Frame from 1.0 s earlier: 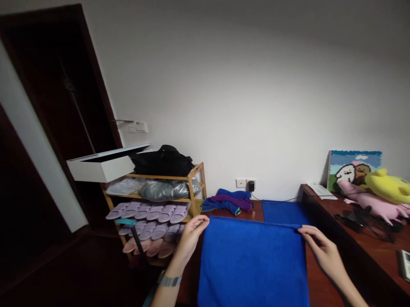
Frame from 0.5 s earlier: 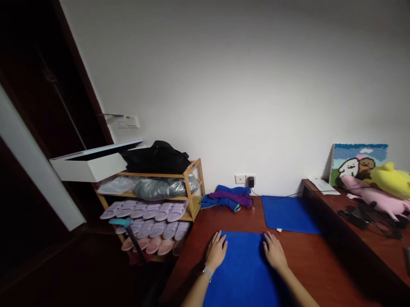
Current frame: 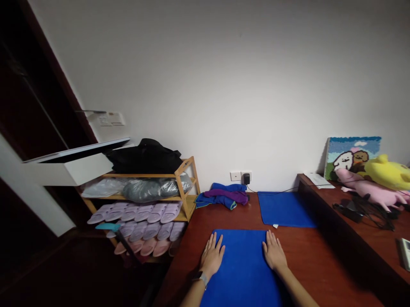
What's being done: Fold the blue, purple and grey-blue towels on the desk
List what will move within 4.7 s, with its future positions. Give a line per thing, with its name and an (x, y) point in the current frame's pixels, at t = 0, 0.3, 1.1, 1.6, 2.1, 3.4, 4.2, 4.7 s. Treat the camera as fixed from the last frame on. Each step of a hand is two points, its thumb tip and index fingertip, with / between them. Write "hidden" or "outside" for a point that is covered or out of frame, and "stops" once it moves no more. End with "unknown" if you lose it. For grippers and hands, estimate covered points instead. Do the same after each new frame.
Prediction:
left hand: (224, 246)/(221, 235) (232, 243)/(229, 233) (233, 235)/(231, 226) (226, 231)/(226, 223) (234, 229)/(238, 224) outside/(230, 279) (202, 257)/(198, 246) (261, 271)/(259, 254)
right hand: (263, 242)/(267, 232) (265, 242)/(268, 232) (266, 242)/(267, 232) (265, 242)/(267, 232) (265, 243)/(267, 232) (284, 244)/(279, 241) (269, 267)/(271, 252) (270, 268)/(271, 252)

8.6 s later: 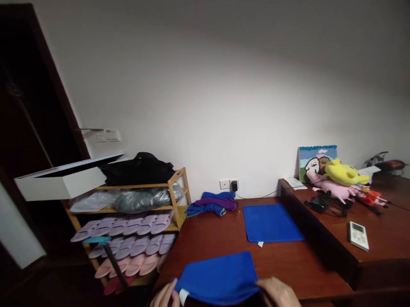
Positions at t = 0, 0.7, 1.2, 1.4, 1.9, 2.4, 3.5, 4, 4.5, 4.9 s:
blue towel: hidden (268, 202) (269, 218) (269, 217) (267, 209) stops
blue towel: (218, 196) (218, 196) (218, 196) (218, 196) (218, 196) (218, 196) (214, 194) (201, 192) (233, 258) (228, 267)

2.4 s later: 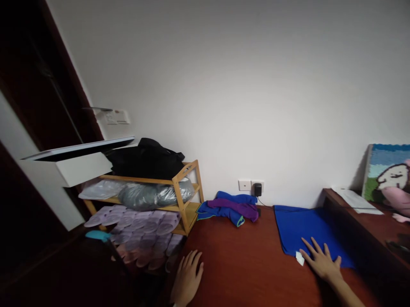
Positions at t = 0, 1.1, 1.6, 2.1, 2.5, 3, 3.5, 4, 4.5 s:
blue towel: (236, 198) (231, 199) (213, 223) outside hidden hidden hidden hidden outside
left hand: (200, 263)/(202, 253) (198, 267)/(201, 254) (197, 266)/(201, 255) (261, 306)/(258, 275) (252, 296)/(249, 259) outside/(281, 302) outside/(243, 303) (133, 259)/(136, 275) (142, 255)/(152, 251)
right hand: (301, 251)/(303, 238) (242, 197)/(241, 196) (240, 200)/(237, 196) (261, 289)/(263, 279) outside/(269, 300) outside outside outside outside

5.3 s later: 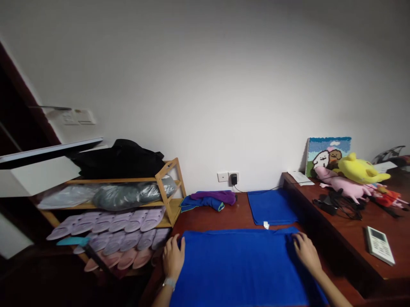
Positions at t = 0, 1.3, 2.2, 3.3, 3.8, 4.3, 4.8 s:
left hand: (184, 240)/(180, 236) (192, 245)/(191, 234) (190, 245)/(189, 235) stops
right hand: (295, 240)/(293, 236) (289, 240)/(288, 233) (223, 240)/(225, 229) (287, 238)/(289, 229) (215, 249)/(219, 236) (294, 238)/(297, 230) (270, 234)/(273, 225)

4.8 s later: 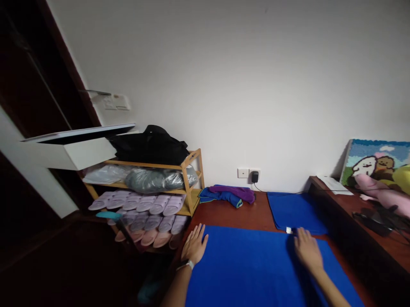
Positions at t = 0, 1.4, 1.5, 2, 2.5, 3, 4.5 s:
left hand: (207, 235)/(204, 224) (205, 233)/(203, 224) (204, 237)/(203, 227) (207, 266)/(209, 249) (203, 261)/(205, 250) (196, 270)/(198, 258) (209, 234)/(209, 224)
right hand: (295, 240)/(298, 230) (303, 245)/(308, 237) (282, 247)/(285, 235) (231, 275)/(234, 256) outside/(337, 295) (344, 305)/(336, 287) (278, 242)/(279, 230)

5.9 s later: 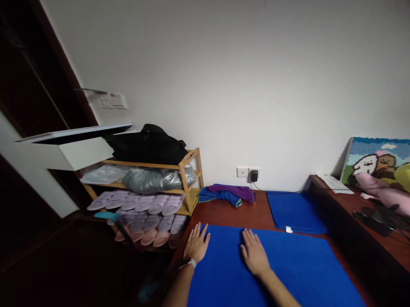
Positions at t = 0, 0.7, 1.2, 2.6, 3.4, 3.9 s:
right hand: (244, 244)/(245, 230) (322, 250)/(320, 241) (286, 240)/(286, 229) (283, 242)/(280, 235) (318, 246)/(321, 237) (271, 238)/(272, 228)

